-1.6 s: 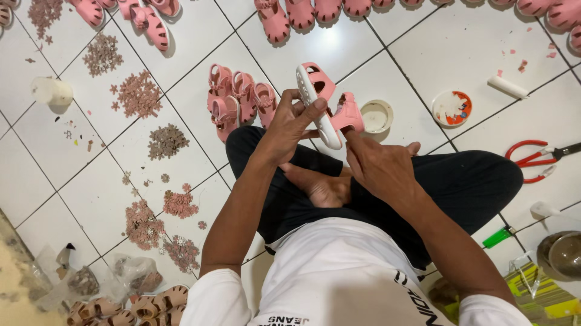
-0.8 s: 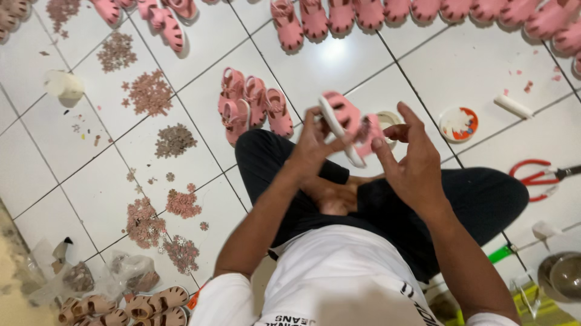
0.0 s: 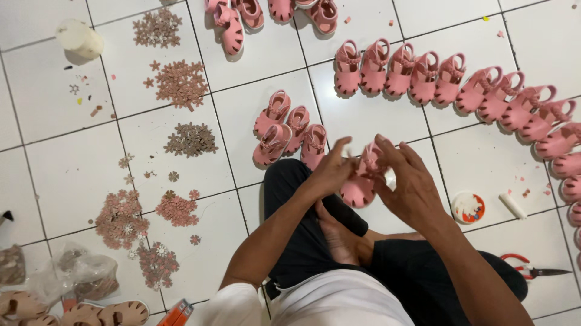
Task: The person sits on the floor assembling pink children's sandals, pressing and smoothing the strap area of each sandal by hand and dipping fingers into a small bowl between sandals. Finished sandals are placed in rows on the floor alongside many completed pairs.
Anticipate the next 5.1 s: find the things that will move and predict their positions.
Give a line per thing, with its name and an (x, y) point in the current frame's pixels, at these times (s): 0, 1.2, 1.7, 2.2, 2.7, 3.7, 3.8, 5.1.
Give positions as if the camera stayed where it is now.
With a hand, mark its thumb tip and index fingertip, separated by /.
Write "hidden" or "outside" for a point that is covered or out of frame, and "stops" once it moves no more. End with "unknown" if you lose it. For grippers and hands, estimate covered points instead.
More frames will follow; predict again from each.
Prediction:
pink sandal with white sole: (363, 177) (312, 57) stops
pink sandal with white sole: (273, 111) (273, 111) (263, 89) (340, 141) (366, 183) (358, 182) (357, 181) (392, 244)
left hand: (356, 160)/(351, 138) (312, 90)/(301, 74) (265, 95)/(262, 72) (329, 134)/(328, 145) (368, 176)/(370, 164) (356, 210)/(361, 173) (354, 208)/(357, 172) (371, 278)/(398, 235)
right hand: (376, 182)/(380, 136) (383, 188)/(406, 150) (386, 176)/(419, 146) (363, 172)/(403, 133) (381, 178)/(417, 138) (363, 151)/(379, 133) (367, 157)/(381, 141) (470, 320)/(428, 239)

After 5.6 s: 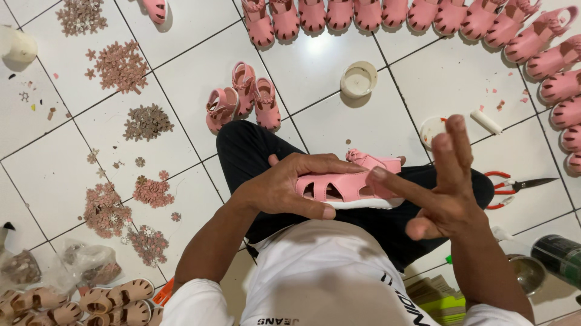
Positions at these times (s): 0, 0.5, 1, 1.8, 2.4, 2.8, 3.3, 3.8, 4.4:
pink sandal with white sole: (350, 184) (349, 181) (350, 183) (347, 180) (347, 162) (343, 133) (299, 138) (297, 129) (319, 126)
left hand: (333, 217)/(363, 174) (330, 217)/(361, 175) (328, 216)/(358, 174) (339, 185)/(329, 188) (334, 149)/(337, 152) (308, 114)/(320, 112) (277, 113)/(293, 110) (272, 106)/(285, 98) (301, 102)/(305, 97)
right hand: (413, 232)/(380, 167) (449, 222)/(395, 162) (450, 222)/(385, 171) (382, 174)/(395, 133) (386, 144)/(380, 120) (371, 146)/(407, 117) (350, 108)/(361, 86) (355, 113)/(364, 103) (367, 174)/(355, 153)

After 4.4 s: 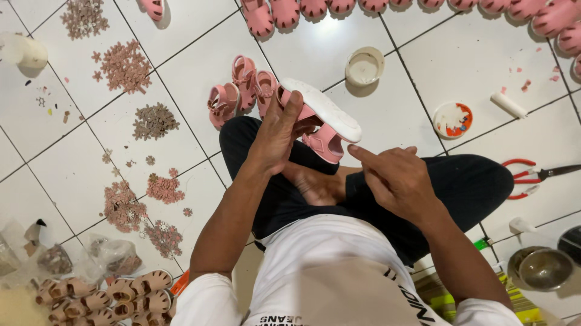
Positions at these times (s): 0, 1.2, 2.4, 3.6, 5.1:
pink sandal with white sole: (318, 118) (327, 124) (306, 123) (316, 118) (336, 94)
left hand: (295, 95)/(303, 87) (309, 101)/(310, 84) (279, 101)/(282, 86) (288, 95)/(299, 91) (345, 131)/(321, 88)
right hand: (369, 166)/(354, 146) (357, 161)/(346, 149) (360, 85)/(371, 82) (350, 172)/(372, 154) (399, 52)/outside

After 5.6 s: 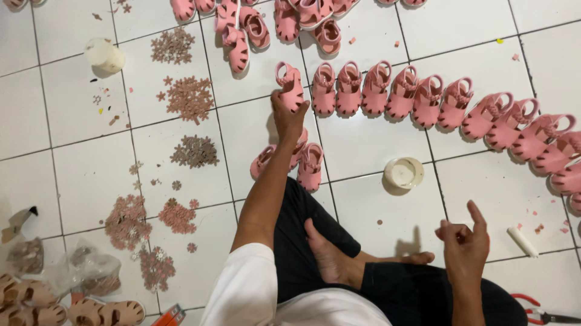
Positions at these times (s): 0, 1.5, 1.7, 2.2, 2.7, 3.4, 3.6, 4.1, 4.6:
pink sandal with white sole: (290, 88) (303, 95) stops
pink sandal with white sole: (310, 167) (316, 165) (360, 180) (392, 210) (416, 227) (381, 221) (372, 215) (378, 211) (409, 238)
left hand: (311, 95)/(277, 82) (327, 155)/(326, 144) (355, 169)/(357, 162) (357, 191)/(353, 161) (384, 195)/(381, 171) (364, 224)/(370, 202) (358, 221)/(361, 200) (363, 219)/(367, 197) (382, 239)/(393, 212)
right hand: (444, 223)/(471, 204) (400, 216)/(418, 186) (408, 202)/(437, 182) (410, 188)/(436, 172) (409, 212)/(431, 199) (410, 183)/(428, 167) (388, 183)/(404, 164) (391, 192)/(402, 185) (436, 272)/(410, 218)

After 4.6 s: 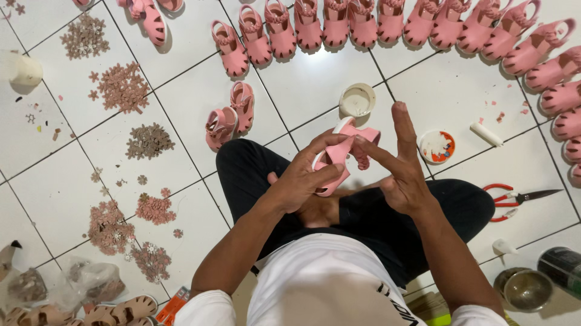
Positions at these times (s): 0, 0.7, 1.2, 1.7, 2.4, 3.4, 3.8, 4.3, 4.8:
pink sandal with white sole: (343, 155) (349, 166) (345, 185) (344, 189) (351, 178) (340, 175) (329, 154) (298, 123) (293, 113)
left hand: (339, 169)/(346, 141) (344, 182)/(357, 154) (342, 196)/(357, 169) (342, 201)/(361, 168) (340, 195)/(355, 152) (309, 135)/(339, 131) (332, 186)/(311, 122) (289, 133)/(284, 107) (280, 114)/(284, 112)
right hand: (387, 183)/(359, 141) (414, 186)/(374, 142) (391, 204)/(363, 164) (399, 214)/(367, 174) (391, 164)/(415, 131) (367, 146)/(374, 103) (351, 151)/(365, 113) (345, 118)/(357, 99) (354, 125)/(363, 114)

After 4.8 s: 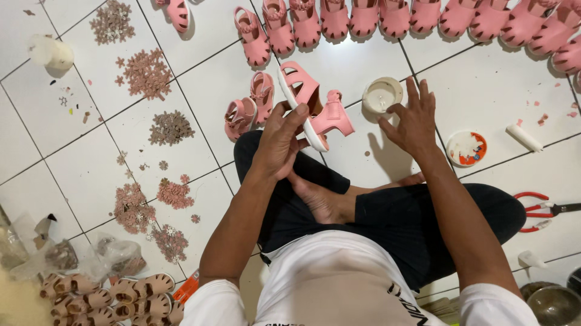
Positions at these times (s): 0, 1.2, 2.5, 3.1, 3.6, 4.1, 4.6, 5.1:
pink sandal with white sole: (313, 106) (321, 112) (309, 121) (317, 119) (319, 123) (331, 152) (347, 158) (329, 136)
left hand: (301, 107)/(304, 104) (314, 114)/(309, 108) (298, 121)/(300, 114) (312, 122)/(304, 114) (316, 125)/(304, 114) (299, 165)/(314, 129) (344, 141)/(337, 118) (320, 154)/(317, 118)
right hand: (377, 119)/(388, 108) (347, 157)/(342, 134) (375, 110)/(381, 104) (347, 169)/(340, 140) (348, 171)/(342, 144) (354, 142)/(373, 100) (355, 165)/(346, 128) (342, 155)/(351, 112)

